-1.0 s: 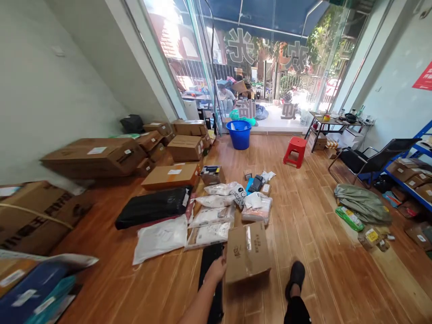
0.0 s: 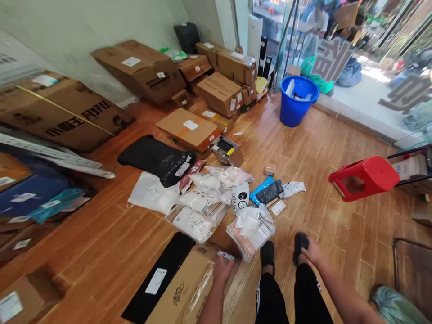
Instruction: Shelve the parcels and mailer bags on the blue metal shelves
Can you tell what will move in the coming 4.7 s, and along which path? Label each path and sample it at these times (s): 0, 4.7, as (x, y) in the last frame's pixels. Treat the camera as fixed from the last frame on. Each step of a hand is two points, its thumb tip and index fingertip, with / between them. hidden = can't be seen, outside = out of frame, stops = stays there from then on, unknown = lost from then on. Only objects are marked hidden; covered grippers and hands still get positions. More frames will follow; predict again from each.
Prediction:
dark grey mailer bag: (269, 192) (250, 222)
light grey mailer bag: (291, 189) (287, 180)
right hand: (304, 250)/(303, 240) (291, 182)/(290, 182)

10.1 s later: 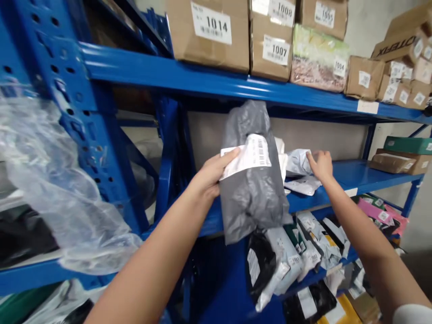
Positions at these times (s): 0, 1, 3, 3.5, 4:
dark grey mailer bag: (253, 176) (297, 152) (252, 263) (240, 276) hidden
light grey mailer bag: (299, 163) hidden (334, 274) (323, 277) (291, 280)
flat white envelope: (280, 160) (255, 171) (253, 192) stops
left hand: (249, 149)/(247, 152) (259, 153)/(258, 153) (234, 268)/(238, 261) (234, 257)/(233, 264) unknown
right hand: (302, 154)/(308, 161) (310, 148)/(312, 150) (351, 272)/(366, 289) (341, 274)/(351, 286) (310, 279)/(322, 295)

